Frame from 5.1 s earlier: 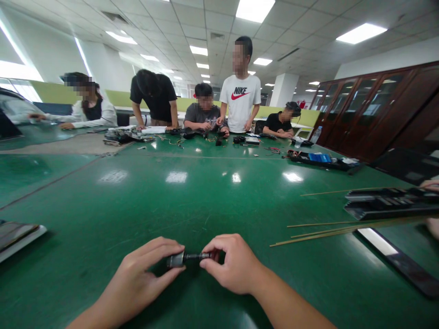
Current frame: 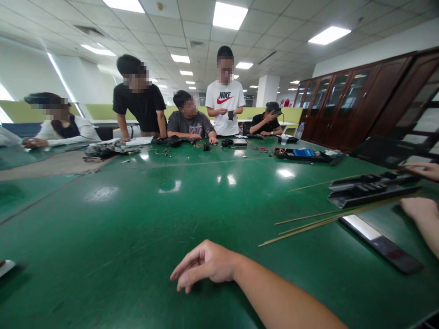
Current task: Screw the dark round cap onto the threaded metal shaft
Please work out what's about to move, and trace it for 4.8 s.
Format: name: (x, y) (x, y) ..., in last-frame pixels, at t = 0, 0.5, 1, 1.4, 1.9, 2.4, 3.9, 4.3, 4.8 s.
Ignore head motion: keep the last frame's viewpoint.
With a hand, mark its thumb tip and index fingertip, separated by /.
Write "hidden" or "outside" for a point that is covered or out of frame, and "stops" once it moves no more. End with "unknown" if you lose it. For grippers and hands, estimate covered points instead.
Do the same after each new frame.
right hand: (182, 288)/(172, 279) (179, 275)/(174, 273) (197, 242)/(194, 236) (191, 257)/(190, 234) (194, 254)/(184, 246) (195, 252)/(187, 239) (190, 246)/(186, 245) (190, 245)/(186, 239) (190, 246)/(185, 242)

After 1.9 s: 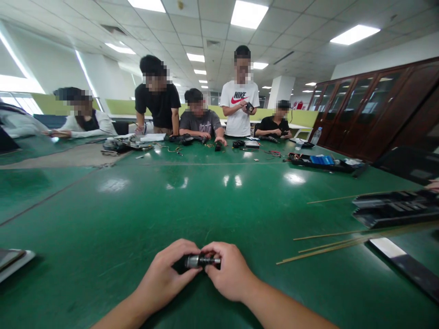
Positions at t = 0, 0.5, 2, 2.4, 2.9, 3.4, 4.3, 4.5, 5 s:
left hand: (198, 264)/(201, 254) (195, 259)/(197, 248) (199, 263)/(198, 251) (198, 260)/(199, 248) stops
right hand: (210, 268)/(200, 257) (211, 265)/(203, 250) (206, 258)/(202, 257) stops

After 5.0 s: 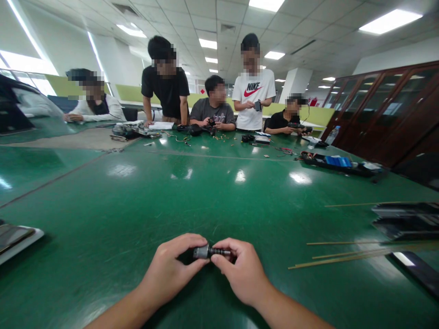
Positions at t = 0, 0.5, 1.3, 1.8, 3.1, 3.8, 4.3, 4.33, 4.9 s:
metal shaft with dark cylindrical cap: (208, 252) (208, 252) (207, 250) (206, 249) (204, 246) (203, 245) stops
left hand: (205, 257)/(206, 245) (205, 257)/(205, 244) (203, 256)/(203, 243) (203, 254)/(203, 241) (200, 252)/(200, 239) (200, 251)/(199, 237) stops
right hand: (215, 258)/(211, 255) (215, 256)/(212, 254) (216, 253)/(213, 252) (216, 251)/(214, 251) (218, 250)/(216, 249) (219, 249)/(217, 246) stops

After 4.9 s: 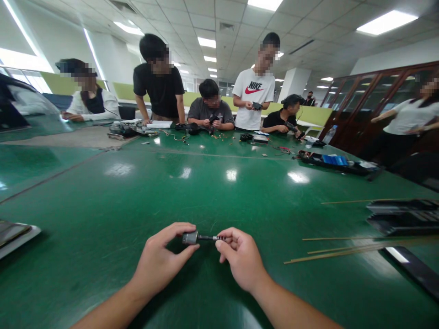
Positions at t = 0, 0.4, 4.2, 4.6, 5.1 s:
metal shaft with dark cylindrical cap: (199, 238) (199, 237) hidden hidden (185, 249)
right hand: (218, 241)/(217, 240) (218, 241)/(217, 240) (199, 283)/(194, 284) (196, 286)/(193, 285) (216, 254)/(216, 238)

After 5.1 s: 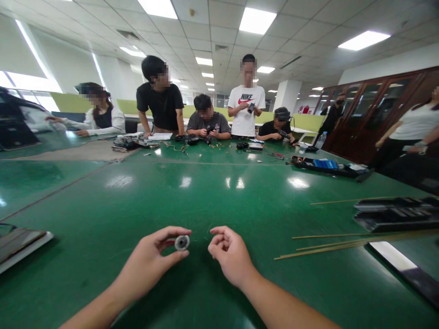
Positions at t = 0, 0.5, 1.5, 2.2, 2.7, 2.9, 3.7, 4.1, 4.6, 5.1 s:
metal shaft with dark cylindrical cap: (182, 243) (196, 245) (199, 254) stops
left hand: (185, 251)/(187, 233) (193, 252)/(193, 230) (194, 258)/(196, 251) stops
right hand: (209, 247)/(210, 234) (209, 257)/(206, 237) (202, 259)/(203, 255) (201, 260)/(202, 258) (202, 257)/(198, 247) (203, 256)/(197, 252) stops

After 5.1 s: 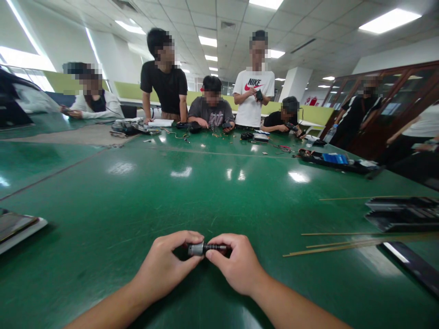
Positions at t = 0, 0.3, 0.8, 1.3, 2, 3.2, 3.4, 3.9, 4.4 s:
metal shaft with dark cylindrical cap: (204, 249) (204, 248) (204, 248) (202, 246) (201, 245) (200, 243) (200, 242) stops
left hand: (200, 252)/(201, 245) (200, 252)/(201, 245) (199, 251)/(200, 244) (199, 251)/(199, 243) (197, 249)/(198, 242) (195, 247)/(195, 238) (194, 247)/(195, 238) stops
right hand: (210, 253)/(206, 250) (211, 252)/(207, 251) (211, 251)/(207, 249) (211, 250)/(207, 248) (211, 248)/(208, 248) (214, 245)/(210, 246) (214, 245)/(210, 246) (215, 243)/(212, 244) (217, 242)/(213, 243)

